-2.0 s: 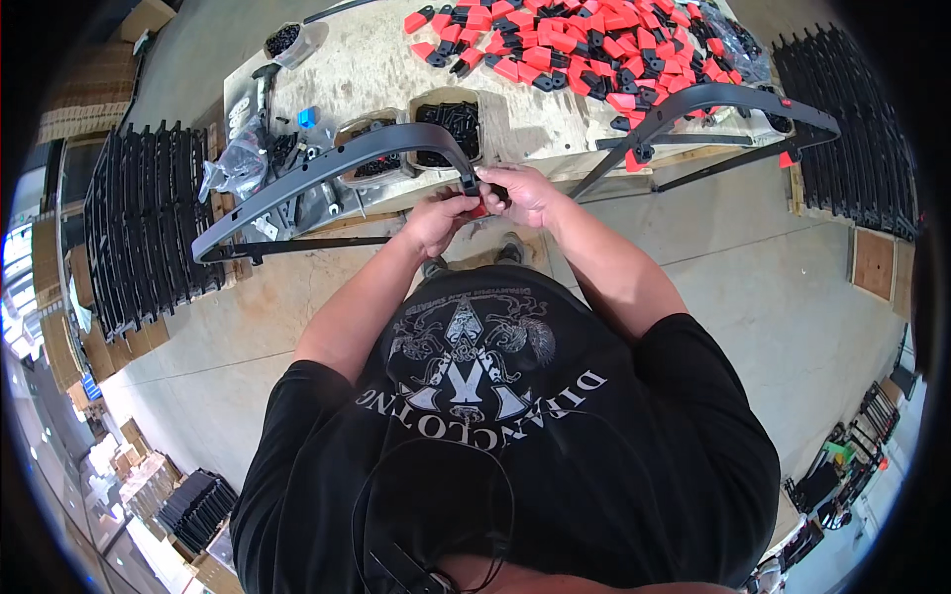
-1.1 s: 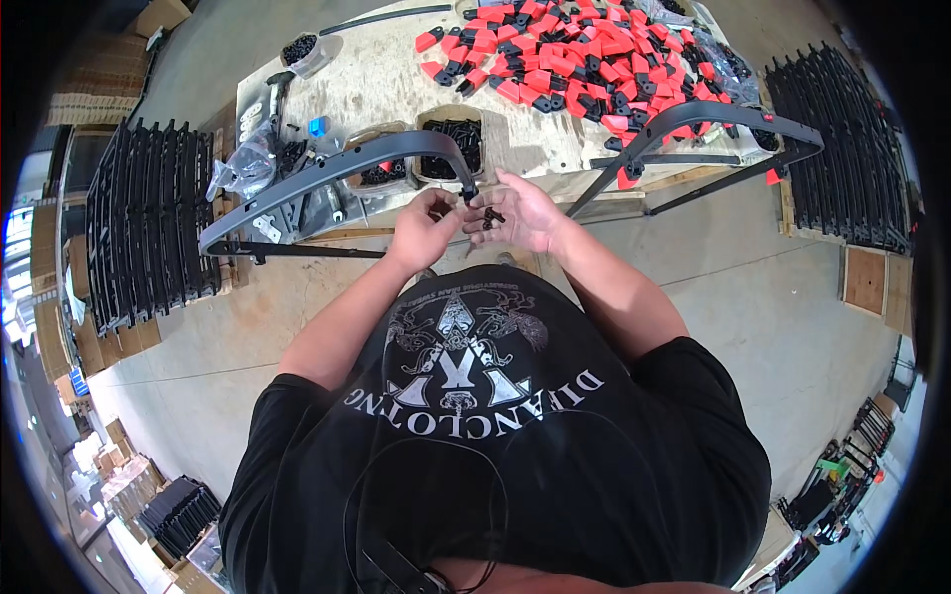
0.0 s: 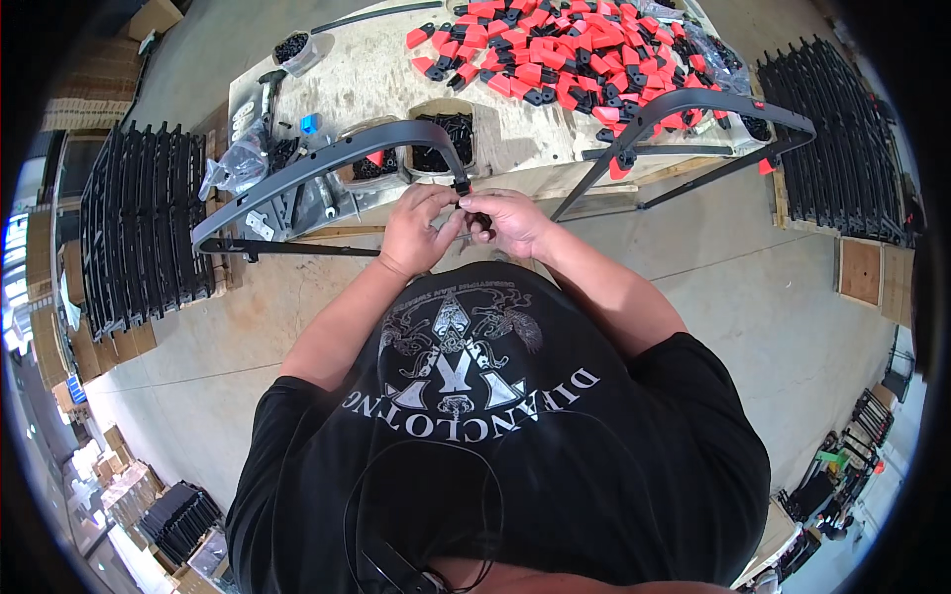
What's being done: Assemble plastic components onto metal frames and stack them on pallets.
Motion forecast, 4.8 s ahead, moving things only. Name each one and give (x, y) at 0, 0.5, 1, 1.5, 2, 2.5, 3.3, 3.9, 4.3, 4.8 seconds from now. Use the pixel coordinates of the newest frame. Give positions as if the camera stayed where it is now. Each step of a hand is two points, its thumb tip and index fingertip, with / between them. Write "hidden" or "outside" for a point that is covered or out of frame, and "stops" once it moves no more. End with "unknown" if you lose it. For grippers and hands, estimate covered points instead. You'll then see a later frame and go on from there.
red and black plastic end cap: (376, 157) (376, 157) (376, 157) (376, 157) (376, 157) hidden hidden (412, 231) (302, 276) (264, 296)
handful of black bolts and nuts: (481, 221) hidden hidden hidden hidden hidden hidden hidden (311, 273) (268, 299)
left hand: (457, 213)/(454, 199) (445, 185)/(449, 198) (447, 185)/(451, 199) (449, 180)/(450, 198) (422, 162)/(430, 173) (446, 189)/(450, 195) (391, 148)/(383, 151) (427, 243)/(422, 234) (303, 292)/(300, 265) (275, 310)/(268, 299)
right hand: (465, 199)/(463, 211) (468, 189)/(483, 188) (467, 192)/(478, 184) unknown

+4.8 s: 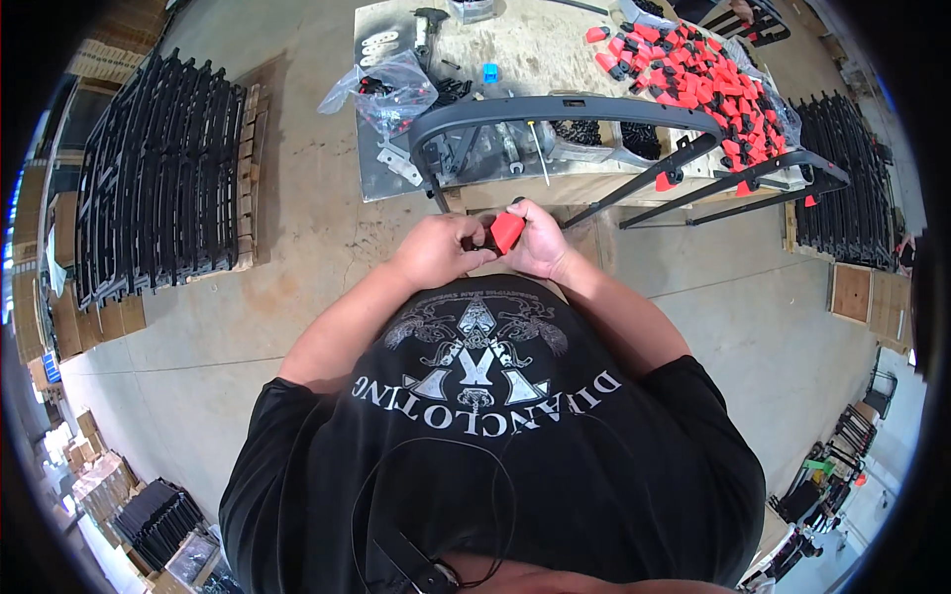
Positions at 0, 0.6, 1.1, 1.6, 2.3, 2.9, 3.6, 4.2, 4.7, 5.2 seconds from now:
red and black plastic end cap: (505, 232) (434, 220) (438, 216) (437, 213) (439, 204) stops
left hand: (484, 257)/(472, 243) (404, 204)/(411, 207) (416, 199)/(421, 203) (421, 187)/(422, 198) (430, 220)/(425, 199) (451, 228)/(449, 215) (428, 199)/(420, 201) stops
right hand: (512, 203)/(488, 219) (425, 235)/(435, 227) (434, 224)/(439, 217) (434, 220)/(436, 216) (444, 214)/(444, 213) (473, 186)/(447, 202) (449, 193)/(449, 191) (446, 196)/(445, 187) (444, 194)/(442, 187) (443, 184)/(447, 201)

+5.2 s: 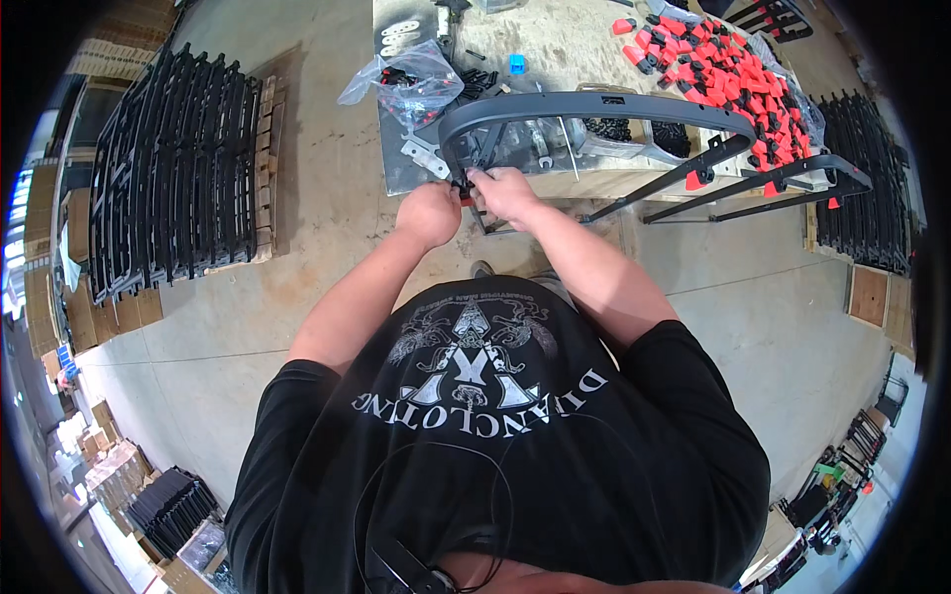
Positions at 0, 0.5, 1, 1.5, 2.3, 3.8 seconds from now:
silver ratchet wrench: (541, 147) (541, 147) (541, 147) (541, 147) (534, 142) (598, 205)
yellow and black T-handle hex key: (566, 135) (566, 135) (566, 135) (566, 135) (536, 98) (414, 208)
left hand: (455, 192)/(448, 199) (456, 191)/(448, 201) (453, 194)/(445, 207) (455, 192)/(446, 205) (451, 194)/(442, 203) (425, 197)/(426, 198)
right hand: (470, 179)/(473, 196) (471, 171)/(472, 183) (471, 175)/(469, 191) (515, 171)/(523, 177) (535, 159)/(539, 160) (576, 212)/(583, 221)

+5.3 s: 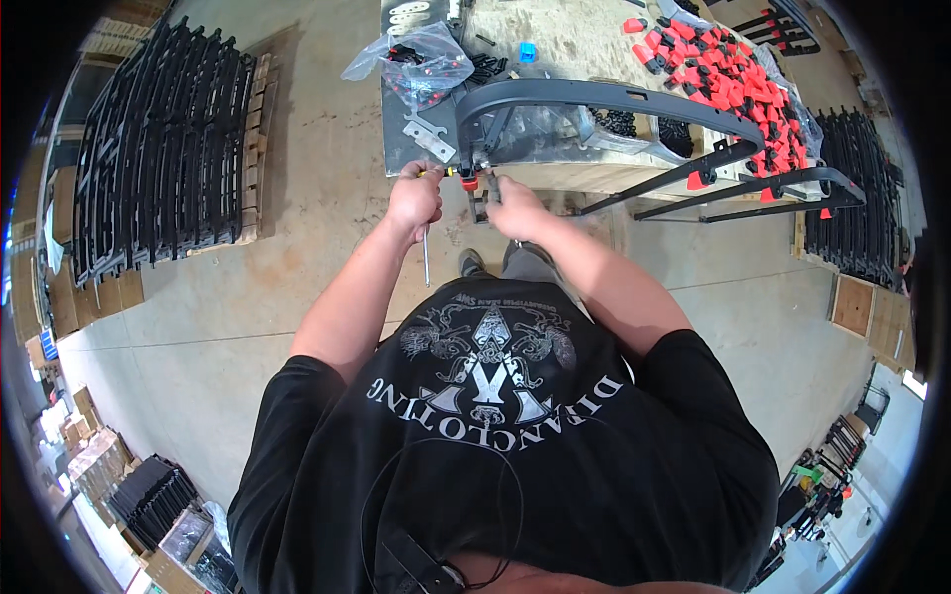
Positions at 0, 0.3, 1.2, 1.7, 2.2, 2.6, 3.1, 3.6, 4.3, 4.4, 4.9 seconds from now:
silver ratchet wrench: (492, 190) (480, 187) (478, 182) (476, 193) (480, 216) (475, 200) (484, 220) (482, 225) (483, 225) (481, 219) (484, 217)
right hand: (492, 204)/(495, 196) (484, 205)/(493, 189) (482, 191)/(492, 172) (478, 202)/(484, 196) (464, 204)/(464, 207) (471, 205)/(476, 201) (466, 204)/(465, 210) (470, 204)/(473, 211) (469, 207)/(473, 215) (474, 207)/(481, 208) (470, 214)/(478, 217)

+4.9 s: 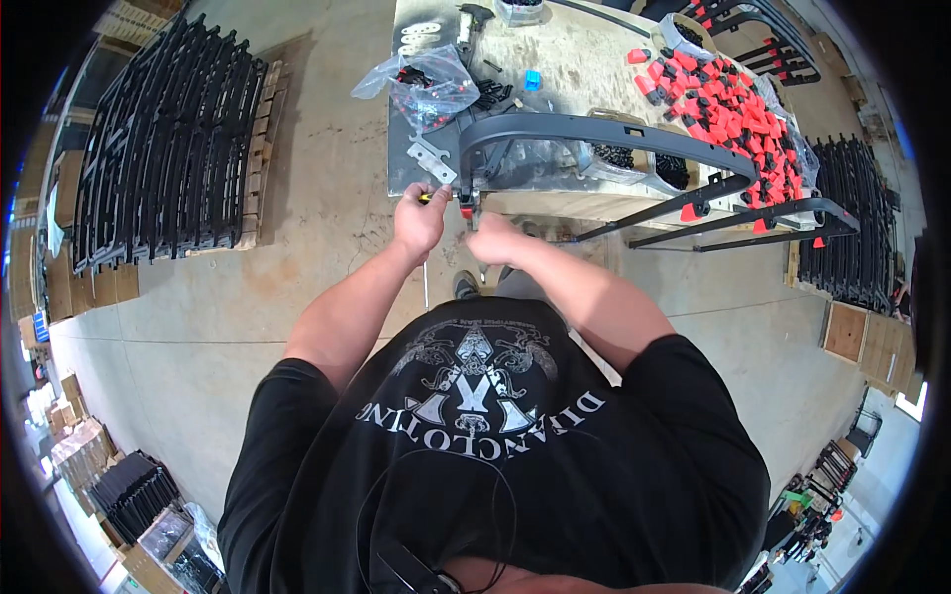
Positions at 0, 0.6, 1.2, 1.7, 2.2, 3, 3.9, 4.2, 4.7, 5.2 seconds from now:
silver ratchet wrench: (480, 241) (478, 244) (474, 229) (473, 222) (481, 216) (626, 281) (652, 211) (663, 220) (685, 232) (690, 220)
yellow and black T-handle hex key: (425, 212) (420, 210) (418, 208) (418, 211) (419, 208) (409, 226) (702, 235) (715, 212) (697, 199) (697, 201)
left hand: (445, 189)/(438, 198) (442, 188)/(435, 196) (439, 186)/(427, 188) (439, 246)/(428, 239) (440, 210)/(431, 216) (418, 223)/(405, 215) (667, 223)/(659, 215) (681, 218)/(661, 195) (700, 217)/(690, 211) (701, 205)/(698, 214)
right hand: (467, 236)/(474, 240) (461, 243)/(471, 238) (464, 251)/(480, 225) (459, 254)/(488, 228) (479, 237)/(482, 227) (617, 298)/(618, 291) (702, 235)/(689, 224) (721, 210)/(712, 205) (708, 192)/(697, 195) (705, 194)/(693, 194)

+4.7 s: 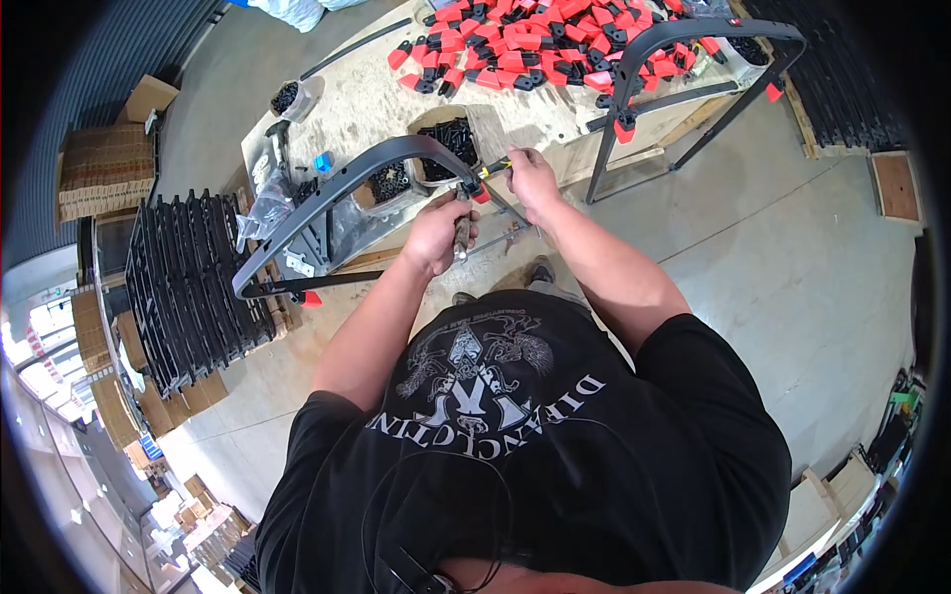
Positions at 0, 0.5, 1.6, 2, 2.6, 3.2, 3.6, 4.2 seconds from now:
silver ratchet wrench: (462, 229) (452, 217) (485, 231) (487, 231) (456, 204) (479, 215) (482, 223) (484, 233)
left hand: (467, 204)/(469, 198) (458, 192)/(468, 200) (492, 225)/(492, 230) (489, 217)/(493, 227) (472, 197)/(481, 209) (491, 223)/(474, 222) (491, 221)/(476, 221) (497, 213)/(489, 223)
right hand: (508, 151)/(505, 160) (508, 155)/(504, 160) (484, 175)/(517, 162) (488, 174)/(523, 163) (488, 174)/(521, 168) stops

